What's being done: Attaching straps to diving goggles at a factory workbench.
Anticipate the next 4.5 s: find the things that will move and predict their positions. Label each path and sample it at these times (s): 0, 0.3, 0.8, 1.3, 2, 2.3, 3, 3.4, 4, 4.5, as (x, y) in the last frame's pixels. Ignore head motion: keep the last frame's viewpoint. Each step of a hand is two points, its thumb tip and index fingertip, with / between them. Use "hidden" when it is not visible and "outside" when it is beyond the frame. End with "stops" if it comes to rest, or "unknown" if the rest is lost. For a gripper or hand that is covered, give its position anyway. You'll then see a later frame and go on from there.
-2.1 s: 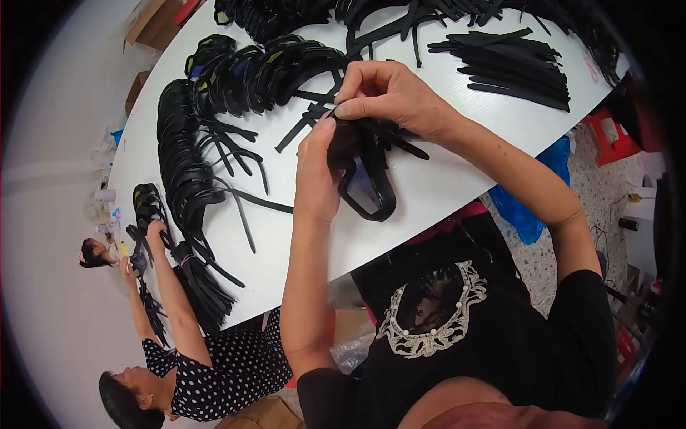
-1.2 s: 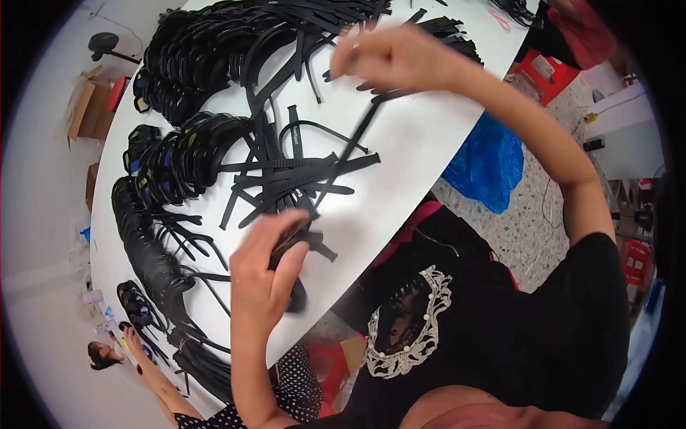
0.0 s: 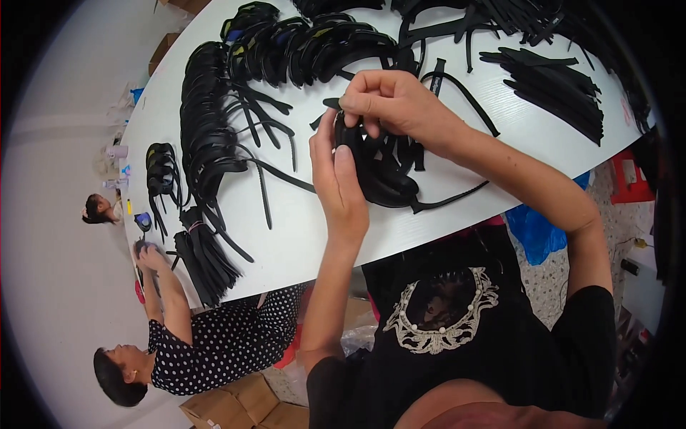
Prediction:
black diving goggles: (375, 166) (367, 174) (367, 174) (365, 170) (343, 206) (350, 211) (221, 178) (217, 183) stops
black diving goggles: (359, 51) (359, 51) (359, 51) (359, 51) (359, 51) (359, 51) (359, 51) (354, 47) (295, 121) (305, 178)
black rubber strap with logo: (456, 196) (458, 200) (454, 200) (460, 204) hidden hidden (292, 186) (310, 189) (310, 189) hidden
plain black rubber strap: (370, 116) (389, 150) (392, 154) (362, 134) (388, 85) (413, 158) (287, 179) hidden hidden hidden
left hand: (341, 146)/(330, 110) (328, 169)/(321, 126) (325, 171)/(326, 129) (318, 148)/(326, 122) (348, 176)/(345, 151) (346, 220)/(343, 182) (251, 191)/(248, 164) (312, 85)/(314, 63) (257, 83)/(291, 83) (265, 149)/(295, 132)
right hand: (346, 103)/(351, 112) (345, 136)/(359, 140) (342, 135)/(352, 147) (323, 126)/(351, 121) outside (467, 54)/(472, 85) (404, 165)/(397, 165) (383, 42)/(389, 28) (364, 57)/(358, 51) (455, 98)/(425, 98)

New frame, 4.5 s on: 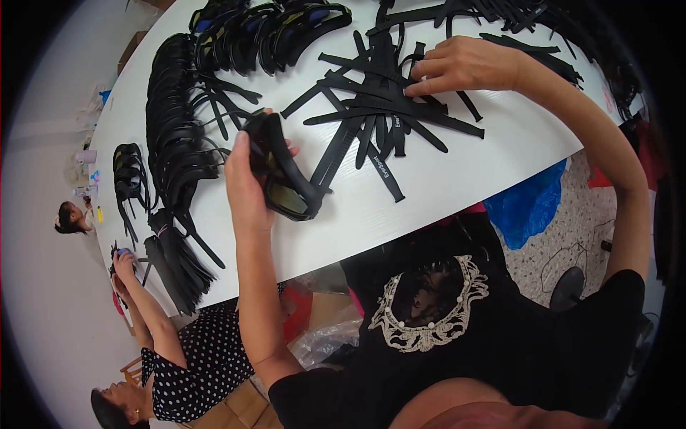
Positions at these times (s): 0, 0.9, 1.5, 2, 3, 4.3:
black diving goggles: (281, 166) (302, 156) (315, 151) (327, 157) (345, 158) (358, 160)
black rubber strap with logo: (391, 75) (375, 28) (382, 47) (360, 97) (373, 142) (385, 141)
left hand: (238, 135)/(269, 117) (253, 125)/(286, 101) (265, 126)/(283, 96) (293, 131)/(298, 104) (278, 157)/(297, 106) (307, 153)/(312, 110)
right hand: (437, 82)/(407, 81) outside (333, 32)/(317, 27) (337, 126)/(327, 105) (322, 127)/(334, 132) (332, 119)/(343, 131)

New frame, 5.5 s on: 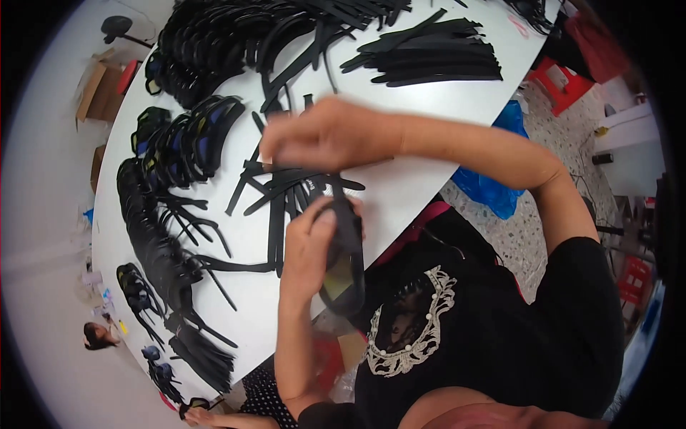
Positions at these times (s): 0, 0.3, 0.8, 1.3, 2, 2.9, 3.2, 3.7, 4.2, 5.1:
black diving goggles: (343, 257) (284, 202) (266, 210) (252, 211) (238, 252) (248, 265) (256, 260) (278, 265) (257, 321) hidden
black diving goggles: (220, 134) (220, 134) (220, 134) (220, 134) (220, 134) (220, 134) (220, 134) (220, 134) (220, 134) (216, 110)
black rubber strap with logo: (336, 182) (399, 188) (370, 189) (359, 189) (351, 250) (354, 258) (361, 257) hidden hidden hidden
plain black rubber strap: hidden hidden (429, 72) (423, 68) (277, 194) (287, 204) (288, 203) (251, 170) (288, 186) (265, 282)
left hand: (333, 214)/(356, 209) (303, 215)/(300, 180) (256, 215)/(220, 196) (255, 174)/(222, 169) (243, 235)/(214, 201) (242, 247)/(220, 205) (255, 239)/(230, 203) (267, 211)/(283, 191) (282, 264)/(295, 246) (212, 100)/(209, 89)
right hand: (286, 158)/(278, 157) (391, 86)/(388, 82) (399, 76)/(394, 68) (393, 67)/(393, 61) (234, 199)/(247, 199) (242, 219)/(258, 222) (245, 209)/(257, 196) (225, 143)/(240, 142) (277, 109)/(257, 110) (263, 136)/(257, 138)

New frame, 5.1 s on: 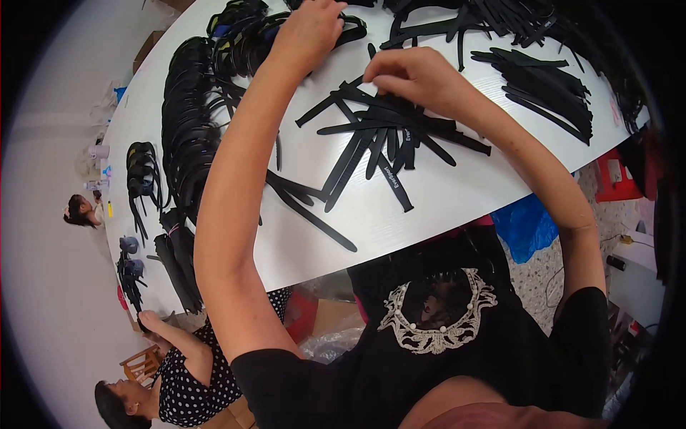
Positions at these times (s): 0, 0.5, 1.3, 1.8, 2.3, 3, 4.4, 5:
black diving goggles: (338, 32) (339, 48) (353, 119) (349, 140) (317, 175) (366, 182) (371, 193) (392, 224)
black rubber strap with logo: (402, 105) (395, 105) (417, 72) (419, 59) (432, 162) (399, 175) (401, 162) (405, 154)
left hand: (342, 21)/(341, 11) (362, 44)/(358, 32) (322, 80)/(325, 61) (314, 122)/(308, 86) (262, 170)/(258, 135) (321, 185)/(315, 131) (355, 147)/(368, 133) (393, 169)/(415, 168)
right hand: (380, 77)/(371, 76) (358, 91)/(359, 86) (369, 29)/(371, 49) (371, 58)/(376, 62) (374, 219)/(370, 215) (346, 144)/(352, 152) (370, 135)/(368, 135) (385, 115)/(380, 99)

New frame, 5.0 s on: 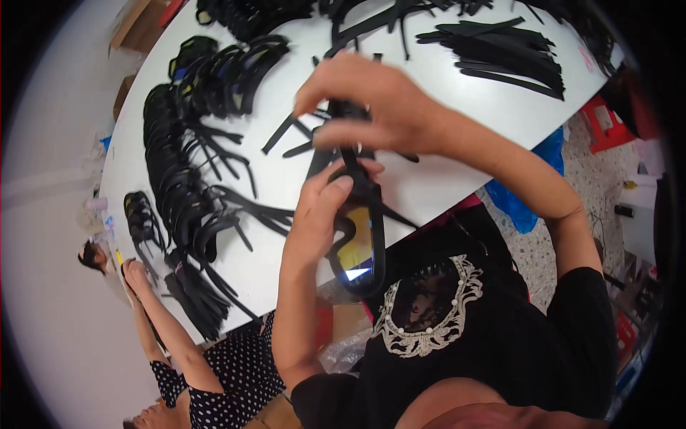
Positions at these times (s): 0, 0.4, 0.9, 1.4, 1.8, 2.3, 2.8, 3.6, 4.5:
black diving goggles: (357, 231) (394, 282) (341, 140) (328, 131) (341, 157) (328, 172) (338, 176) (343, 197) (217, 240)
black rubber strap with logo: (354, 161) (433, 136) (434, 161) (423, 185) (424, 186) (416, 193) (425, 192) (419, 232) (230, 310)
plain black rubber strap: hidden hidden (503, 84) (504, 85) (384, 120) (356, 147) (361, 155) (351, 131) (277, 206)
left hand: (346, 178)/(373, 170) (401, 231)/(422, 232) (338, 181)/(357, 144) (315, 104)/(293, 91) (315, 136)/(308, 103) (292, 169)/(292, 126) (290, 177)/(288, 131) (327, 148)/(343, 139) (245, 235)/(239, 221)
right hand: (325, 128)/(317, 114) (388, 45)/(374, 45) (482, 82)/(482, 71) (471, 86)/(475, 80) (349, 85)/(353, 89) (309, 135)/(316, 144) (304, 144)/(317, 151) (317, 116)/(332, 115) (336, 176)/(311, 166)

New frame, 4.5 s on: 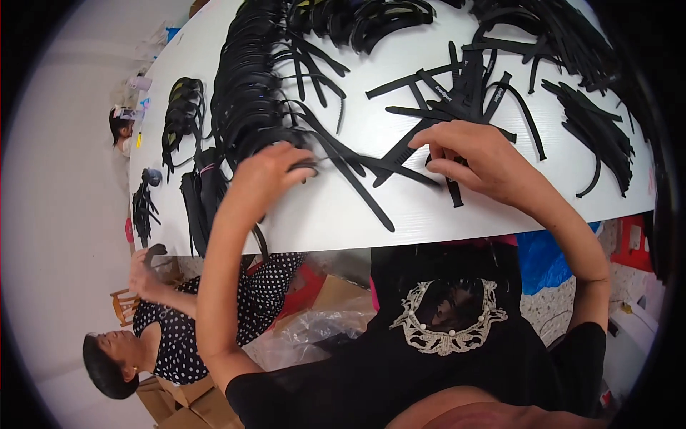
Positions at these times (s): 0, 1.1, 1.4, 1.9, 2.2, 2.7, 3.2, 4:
black diving goggles: (284, 163) (247, 136) (273, 118) (257, 148) stops
black diving goggles: (394, 24) (394, 24) (394, 24) (412, 20) (411, 25) (379, 50) (419, 149) (442, 170)
black rubber strap with logo: (260, 241) (252, 212) (262, 222) stops
plain black rubber strap: (370, 161) (354, 149) (349, 145) (349, 145) (349, 145) (349, 145) hidden hidden
black rubber strap: hidden hidden hidden hidden (478, 128) (481, 130) (528, 102) (529, 102)
left hand: (312, 174)/(311, 158) (241, 156)/(231, 120) (278, 127)/(271, 93) (410, 21)/(403, 7) (426, 37)/(413, 21) (376, 19)/(368, 5) (392, 110)/(395, 88) (410, 133)/(416, 112)
right hand: (437, 163)/(420, 143) (294, 137)/(274, 134) (381, 30)/(369, 22) (442, 44)/(436, 39) (455, 98)/(452, 94) (454, 103)/(454, 99) (509, 43)/(510, 68) (537, 29)/(543, 50)

